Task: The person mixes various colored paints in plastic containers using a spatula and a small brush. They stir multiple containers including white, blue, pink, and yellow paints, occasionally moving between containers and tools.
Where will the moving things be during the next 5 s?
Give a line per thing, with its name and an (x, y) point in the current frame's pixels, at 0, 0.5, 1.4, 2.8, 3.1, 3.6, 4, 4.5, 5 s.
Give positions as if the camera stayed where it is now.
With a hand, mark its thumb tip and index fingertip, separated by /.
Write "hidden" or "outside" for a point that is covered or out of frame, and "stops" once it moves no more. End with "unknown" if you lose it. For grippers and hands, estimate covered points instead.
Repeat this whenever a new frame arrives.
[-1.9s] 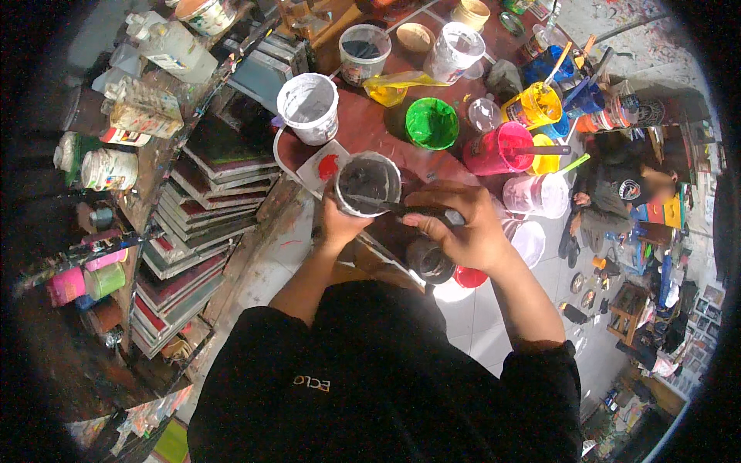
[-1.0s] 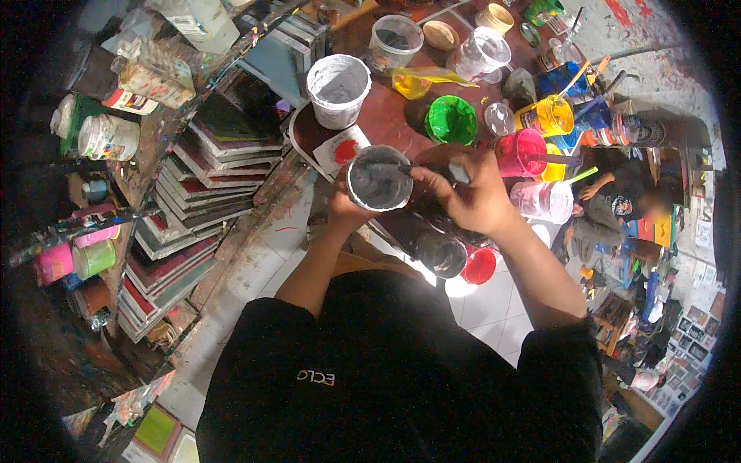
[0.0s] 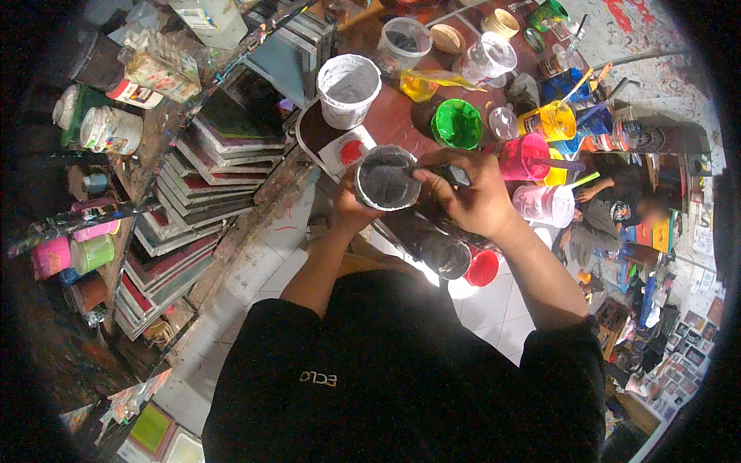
black-handled spatula: (423, 172) (417, 158) (432, 177) (427, 161) (440, 147) (438, 149) (430, 153) (429, 143) (429, 143)
left hand: (398, 200)/(381, 162) (395, 199)/(379, 164) (389, 199)/(379, 169) (388, 199)/(367, 160) (382, 199)/(364, 157) (385, 198)/(361, 158) (375, 210)/(333, 177) (285, 243)/(273, 232) (310, 258)/(322, 249)
right hand: (422, 181)/(421, 168) (416, 158)/(418, 142) (401, 185)/(404, 169) (414, 151)/(418, 142) (436, 150)/(450, 136) (472, 181)/(485, 151) (482, 212)/(492, 189) (502, 288)/(503, 283) (577, 298)/(585, 289)

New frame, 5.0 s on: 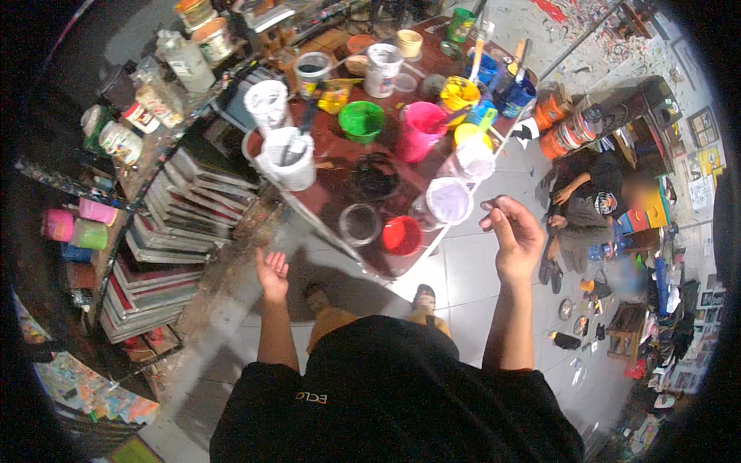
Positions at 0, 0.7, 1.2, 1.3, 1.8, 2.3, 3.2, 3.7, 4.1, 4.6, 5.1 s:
pink paint tub: (420, 130) (420, 130) (420, 130) (420, 130) (420, 130) (420, 130) (383, 136) (395, 121) (395, 112) (407, 92) (502, 148)
purple-handled spatula: (449, 118) (449, 118) (452, 120) (447, 123) (416, 120) (409, 114) (393, 102) (390, 98) (389, 94) (353, 54) (452, 47)
left hand: (254, 249)/(272, 252) (302, 294)/(301, 288) (316, 333)/(303, 331) (350, 321)/(335, 322) (430, 191)/(420, 189) (432, 163)/(416, 159) (411, 166)/(379, 163) (417, 134)/(382, 129) (413, 121)/(379, 117) (425, 103)/(393, 96) (527, 185)/(454, 166)
right hand: (490, 215)/(494, 201) (544, 202)/(543, 196) (474, 112)/(455, 104) (465, 116)/(449, 115) (420, 110)/(419, 109) (409, 96)/(412, 97) (390, 77)/(393, 76) (387, 75)/(389, 75) (386, 70)/(389, 69) (416, 31)/(397, 35) (509, 189)/(472, 146)

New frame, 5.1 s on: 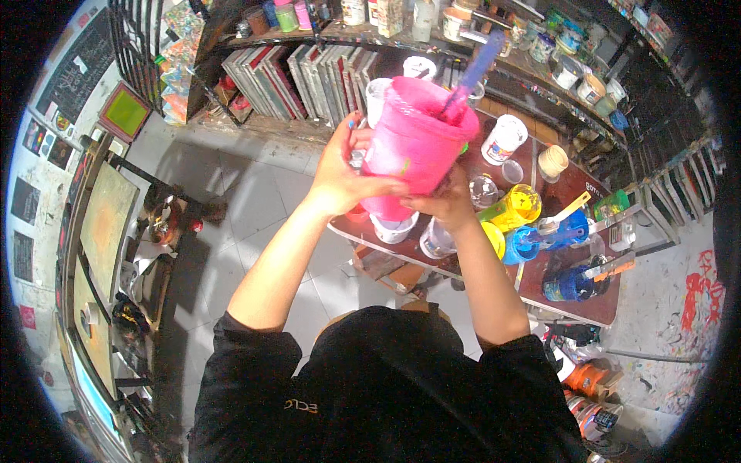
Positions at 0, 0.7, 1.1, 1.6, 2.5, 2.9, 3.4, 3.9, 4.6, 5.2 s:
pink paint tub: (415, 145) (372, 217) (441, 212) (425, 210) (352, 291) (353, 279) (349, 283) (348, 286) (340, 278) (347, 277)
purple-handled spatula: (471, 76) (426, 114) (526, 130) (496, 131) (382, 375) (374, 374) (371, 381) (362, 370) (396, 300) (408, 391)
left hand: (398, 187)/(373, 115) (361, 308)/(315, 205) (401, 306)/(347, 230) (404, 295)/(366, 175) (328, 257)/(290, 239) (348, 270)/(291, 238) (355, 293)/(280, 251) (351, 293)/(274, 249) (345, 287)/(268, 254) (336, 265)/(305, 237)
right hand: (403, 201)/(418, 147) (363, 266)/(367, 212) (427, 273)/(441, 201) (411, 284)/(429, 207) (384, 384)/(374, 380) (382, 379)/(367, 381) (377, 388)/(367, 387) (365, 373)/(358, 369) (455, 284)/(442, 269) (455, 402)/(441, 393)

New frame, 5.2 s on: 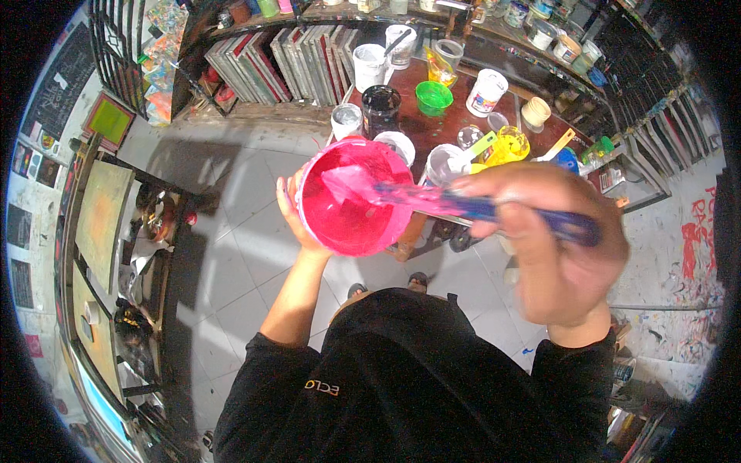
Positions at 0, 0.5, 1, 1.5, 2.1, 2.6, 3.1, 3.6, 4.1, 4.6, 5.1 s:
pink paint tub: (355, 197) (358, 202) (355, 202) (350, 193) (399, 146) (485, 52) (421, 110) (420, 113) stops
purple-handled spatula: (452, 204) (402, 208) (415, 220) (390, 220) (427, 71) (502, 3) (418, 72) (428, 83) (436, 87) stops
left hand: (342, 194)/(310, 166) (339, 191)/(299, 166) (337, 195)/(285, 172) (369, 225)/(305, 178) (405, 210)/(363, 126) (303, 136)/(316, 119) (299, 187)/(297, 171) (309, 202)/(299, 190) (308, 202)/(308, 197) (287, 204)/(300, 204) (314, 285)/(303, 294)
right hand: (503, 206)/(486, 193) (431, 198)/(417, 185) (433, 210)/(414, 200) (408, 258)/(422, 148) (398, 197)/(411, 140) (477, 76)/(482, 55) (425, 133)/(427, 102) (421, 140)/(426, 112) (456, 144)/(455, 138) (543, 157)/(540, 158) (568, 279)/(565, 276)

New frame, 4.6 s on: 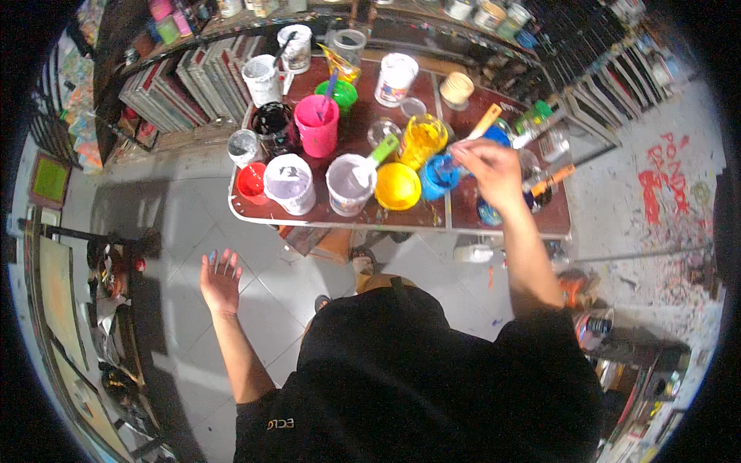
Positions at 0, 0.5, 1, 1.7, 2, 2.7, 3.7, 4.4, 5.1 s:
long metal palette knife: hidden (535, 128) (535, 128) (535, 128) (535, 128) (535, 128) (549, 140) (545, 132) (531, 119)
left hand: (202, 257)/(217, 250) (260, 317)/(255, 325) (322, 288)/(307, 289) (374, 236)/(361, 233) (440, 213)/(422, 197) (499, 186)/(479, 157) (500, 193)/(473, 173) (503, 192)/(476, 174) (460, 202)/(457, 200)
right hand: (458, 154)/(456, 154) (513, 275)/(510, 271) (541, 264)/(539, 261) (565, 254)/(565, 248) (572, 243)/(573, 237) (573, 139)/(571, 135) (547, 144)/(546, 138) (542, 137)/(540, 131) (536, 114)/(532, 119)

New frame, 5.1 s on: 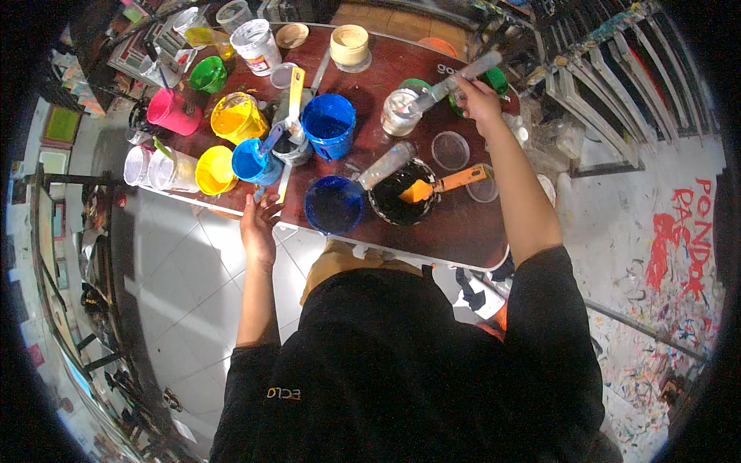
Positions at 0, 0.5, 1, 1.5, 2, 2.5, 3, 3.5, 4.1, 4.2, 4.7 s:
gray-handled spatula: (380, 170) (380, 170) (381, 176) (370, 206) (366, 205) (364, 212) (354, 210) (340, 184) (356, 186) (354, 189) (352, 201)
left hand: (246, 196)/(267, 190) (251, 194)/(267, 186) (334, 242)/(293, 205) (354, 232)/(302, 194) (356, 226)/(308, 187) stops
right hand: (457, 77)/(458, 84) (450, 93)/(453, 92) (388, 189)/(379, 156) (370, 212)/(362, 199) (368, 216)/(357, 207) (364, 221)/(353, 211) (365, 227)/(353, 223) (340, 194)/(337, 183) (350, 186)/(357, 185) (347, 186)/(354, 185) (347, 207)/(347, 201)

